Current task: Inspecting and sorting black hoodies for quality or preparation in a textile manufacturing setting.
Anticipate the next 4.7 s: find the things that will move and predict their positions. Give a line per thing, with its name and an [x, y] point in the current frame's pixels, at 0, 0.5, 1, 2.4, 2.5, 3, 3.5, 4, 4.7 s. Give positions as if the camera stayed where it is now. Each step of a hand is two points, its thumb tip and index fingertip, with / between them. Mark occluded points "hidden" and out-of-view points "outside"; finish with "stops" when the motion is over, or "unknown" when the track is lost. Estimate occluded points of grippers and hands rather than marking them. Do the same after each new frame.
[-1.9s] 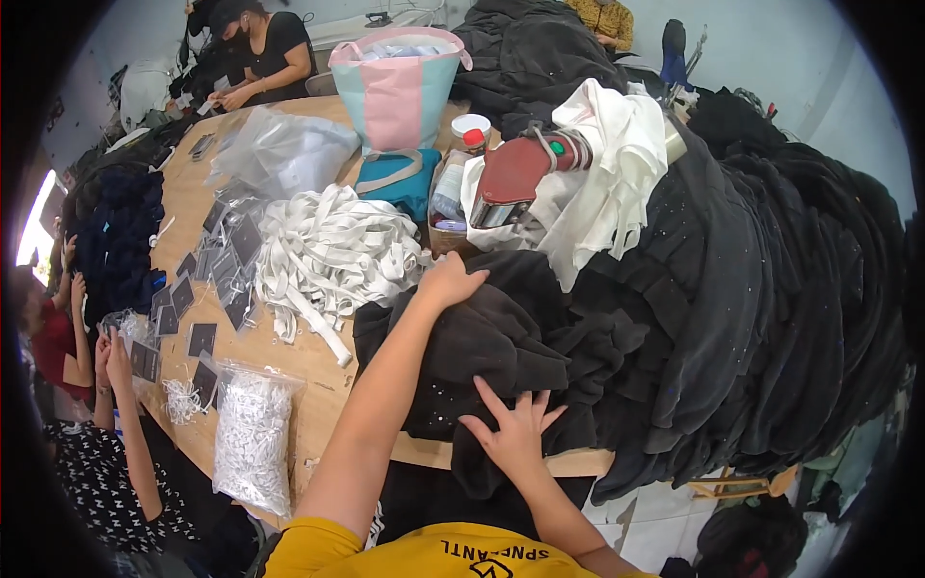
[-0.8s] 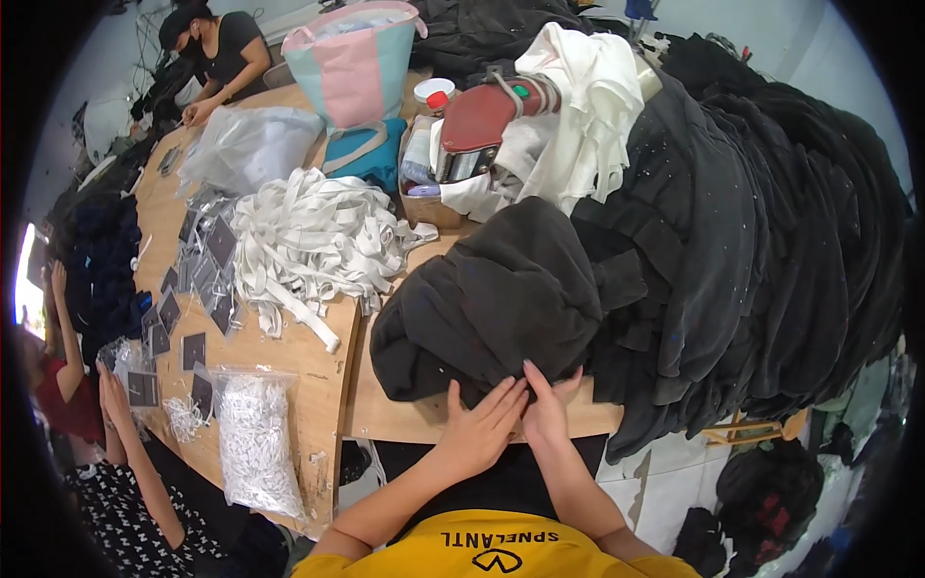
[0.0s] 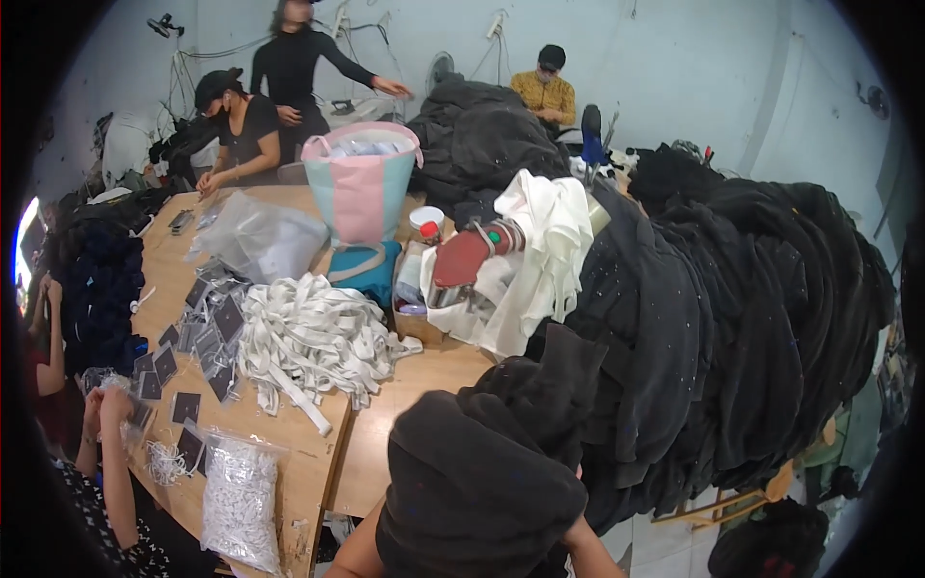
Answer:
black speckled hoodie: [488, 470] [706, 417] [846, 176] hidden hidden hidden hidden hidden hidden
black speckled hoodie: [643, 340] [643, 340] [643, 340] [564, 330] [536, 380] [564, 422] [541, 467] [441, 459] [449, 468]
left hand: [473, 449]/[477, 439] [458, 416]/[464, 400] [407, 450]/[403, 429] [395, 431]/[399, 421] [405, 419]/[420, 412] [513, 562]/[533, 550] [550, 452]/[542, 425] [341, 455]/[337, 437] [455, 470]/[442, 447]
right hand: [552, 507]/[535, 482] [581, 447]/[577, 422] [741, 167]/[749, 159] [488, 448]/[494, 459] [432, 516]/[450, 530] [541, 533]/[538, 511] [596, 468]/[618, 449] [558, 385]/[578, 350] [511, 456]/[514, 440]

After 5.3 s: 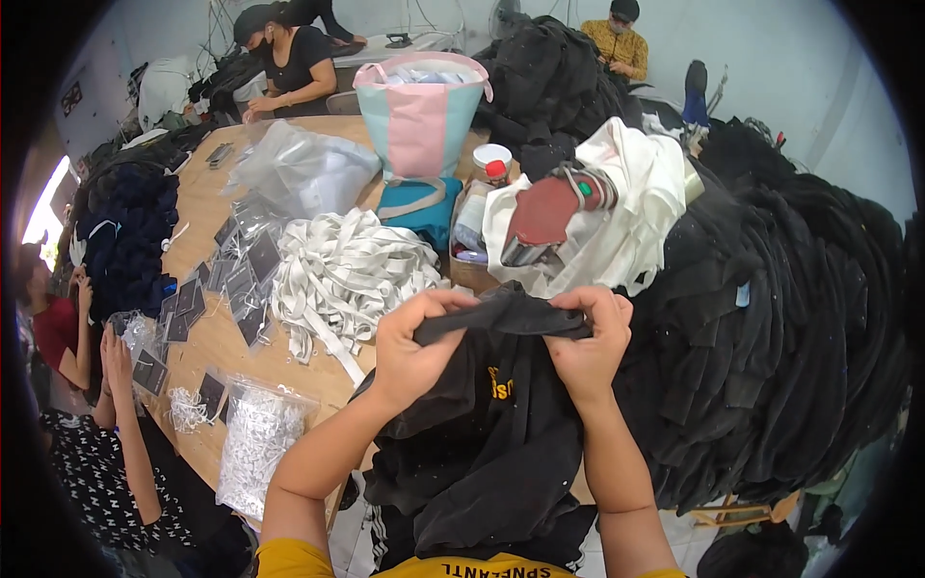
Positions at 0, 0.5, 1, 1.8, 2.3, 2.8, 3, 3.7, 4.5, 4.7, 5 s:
black speckled hoodie: [484, 412] [476, 397] [477, 386] [484, 426] [477, 429] [473, 427] [471, 426] [483, 419] [485, 422] [486, 420] [494, 419]
left hand: [468, 330]/[451, 334] [462, 308]/[460, 313] [465, 362]/[468, 375] [494, 453]/[473, 446] [477, 413]/[464, 417] [477, 420]/[464, 419] [477, 421]/[464, 420] [474, 414]/[462, 414] [462, 509]/[449, 488] [475, 517]/[461, 504] [496, 423]/[500, 389]
right hand: [545, 321]/[562, 312] [549, 300]/[567, 292] [567, 331]/[592, 351] [547, 434]/[548, 414] [534, 334]/[517, 319] [528, 270]/[507, 265] [524, 266]/[511, 265] [717, 483]/[711, 489] [585, 426]/[590, 413] [577, 406]/[571, 398] [569, 404]/[569, 387]

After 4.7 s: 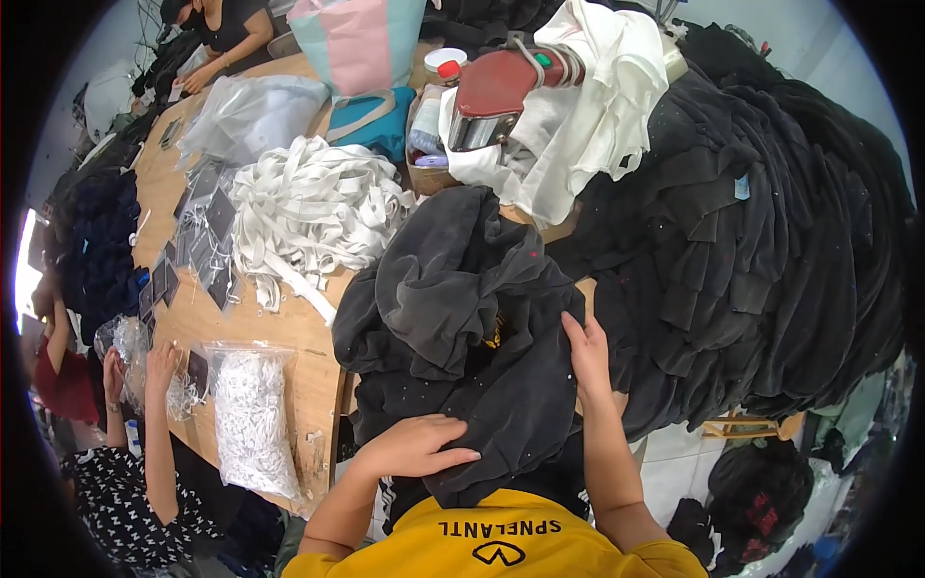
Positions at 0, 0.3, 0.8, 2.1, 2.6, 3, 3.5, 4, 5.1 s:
black speckled hoodie: [470, 340] [475, 338] [460, 309] [489, 325] [496, 307] [483, 318] [485, 302] [498, 302] [493, 300]
left hand: [472, 451]/[456, 438] [475, 343]/[472, 302] [460, 204]/[448, 190] [462, 328]/[476, 340] [483, 459]/[485, 420] [465, 398]/[477, 400] [431, 370]/[561, 358] [494, 374]/[557, 353] [464, 325]/[508, 322]
right hand: [569, 313]/[562, 305] [558, 312]/[555, 292] [504, 195]/[495, 171] [605, 431]/[605, 342] [536, 415]/[536, 402] [594, 340]/[605, 301] [524, 402]/[563, 344] [585, 386]/[581, 362] [557, 370]/[551, 349]

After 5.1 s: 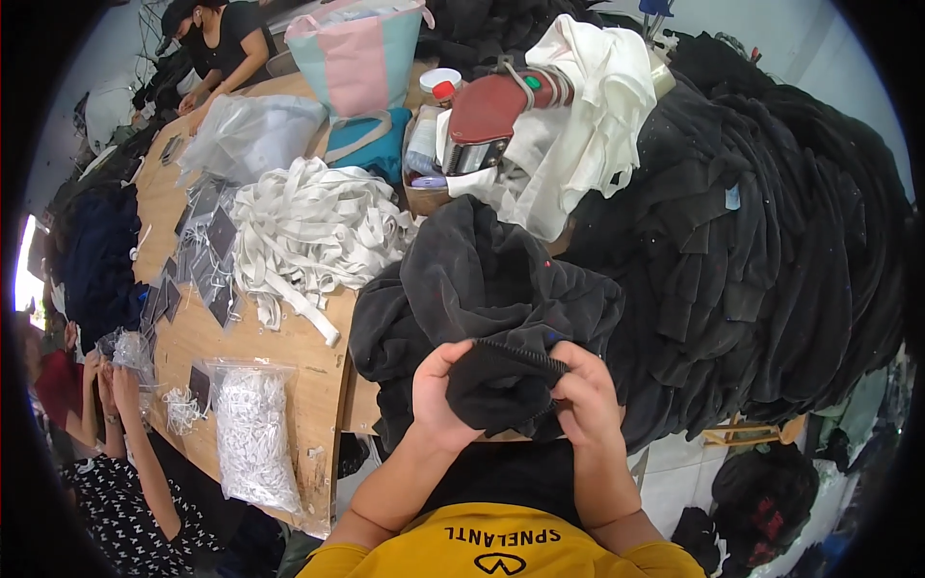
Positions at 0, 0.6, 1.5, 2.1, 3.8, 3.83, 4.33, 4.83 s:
black speckled hoodie: [488, 318] [479, 319] [482, 325] [490, 328] [469, 345] [470, 345] [517, 322] [538, 323]
left hand: [460, 342]/[503, 339] [434, 231]/[466, 215] [445, 241]/[475, 228] [454, 241]/[485, 224] [380, 360]/[380, 343] [378, 353]/[383, 335] [353, 340]/[358, 327] [484, 350]/[488, 335]
right hand: [552, 384]/[546, 364] [545, 239]/[508, 211] [579, 217]/[500, 193] [627, 215]/[522, 184] [596, 359]/[597, 315] [547, 371]/[542, 322] [680, 268]/[669, 252] [690, 296]/[672, 273]

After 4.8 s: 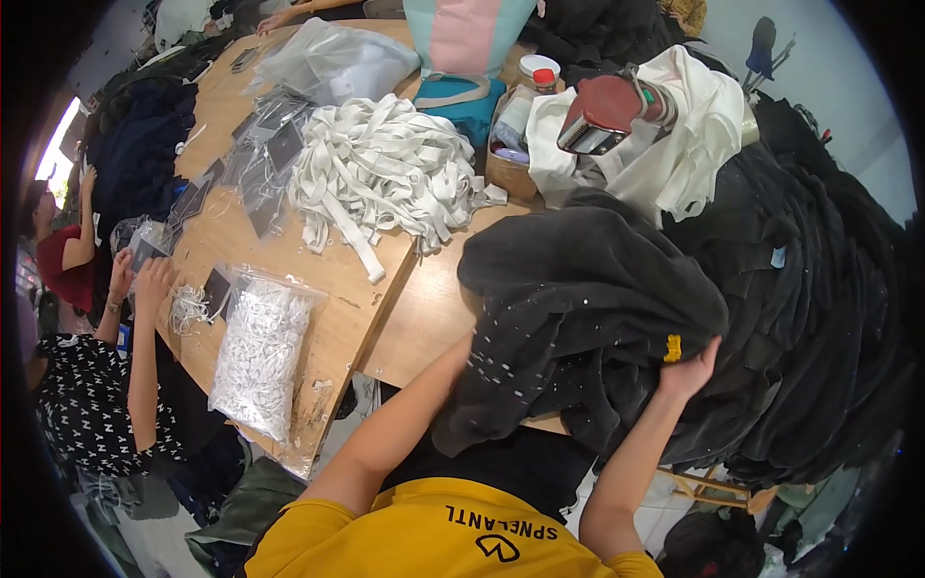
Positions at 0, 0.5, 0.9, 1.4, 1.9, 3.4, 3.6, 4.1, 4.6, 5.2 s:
black speckled hoodie: [578, 318] [582, 319] [529, 340] [489, 324] [529, 326] [522, 323] [520, 321] [526, 298] [513, 292] [512, 294]
left hand: [523, 328]/[528, 316] [455, 282]/[359, 178] [397, 243]/[384, 234] [265, 272]/[271, 235] [491, 321]/[501, 315] [528, 347]/[558, 352] [522, 330]/[561, 336] [489, 258]/[556, 261] [473, 188]/[524, 182] [490, 161]/[550, 152]
right hand: [718, 335]/[708, 309] [756, 387]/[747, 355] [652, 377]/[649, 362] [593, 383]/[600, 355] [665, 363]/[635, 314] [595, 390]/[591, 371] [586, 382]/[571, 359] [604, 335]/[563, 300] [638, 226]/[548, 202] [665, 198]/[581, 165]

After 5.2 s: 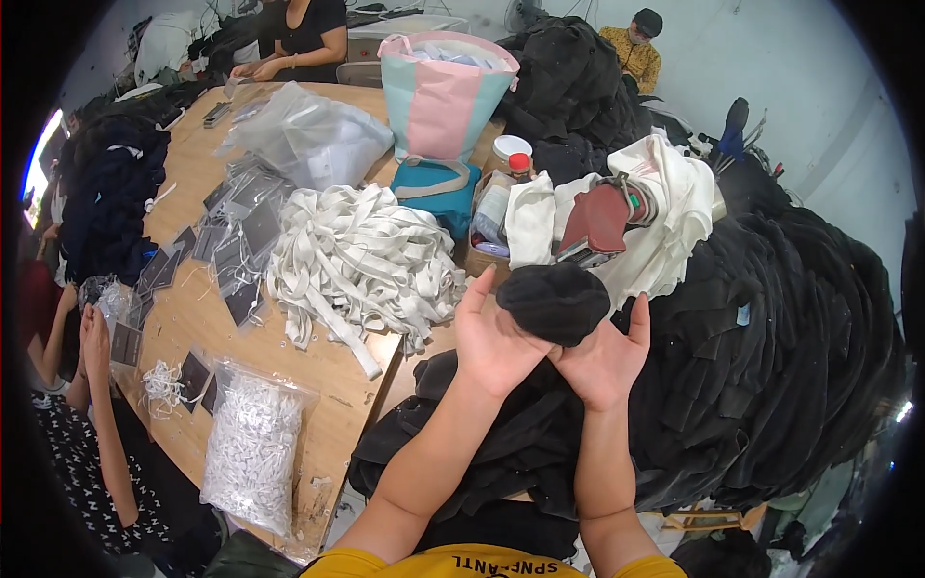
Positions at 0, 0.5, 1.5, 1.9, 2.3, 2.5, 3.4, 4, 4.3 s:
black speckled hoodie: [513, 397] [530, 427] [515, 419] [552, 426] [540, 423] [541, 429] [550, 429] [535, 396] [538, 380]
left hand: [486, 271]/[544, 262] [499, 309]/[579, 298] [415, 498]/[420, 471] [485, 363]/[526, 376] [442, 332]/[493, 337] [426, 321]/[473, 314] [421, 325]/[482, 320] [436, 249]/[464, 225] [430, 226]/[425, 205]
right hand: [647, 296]/[571, 272] [664, 330]/[602, 298] [581, 483]/[583, 465] [630, 427]/[641, 397] [564, 526]/[553, 527] outside [526, 539]/[516, 535] [560, 336]/[560, 330] [608, 279]/[596, 287]

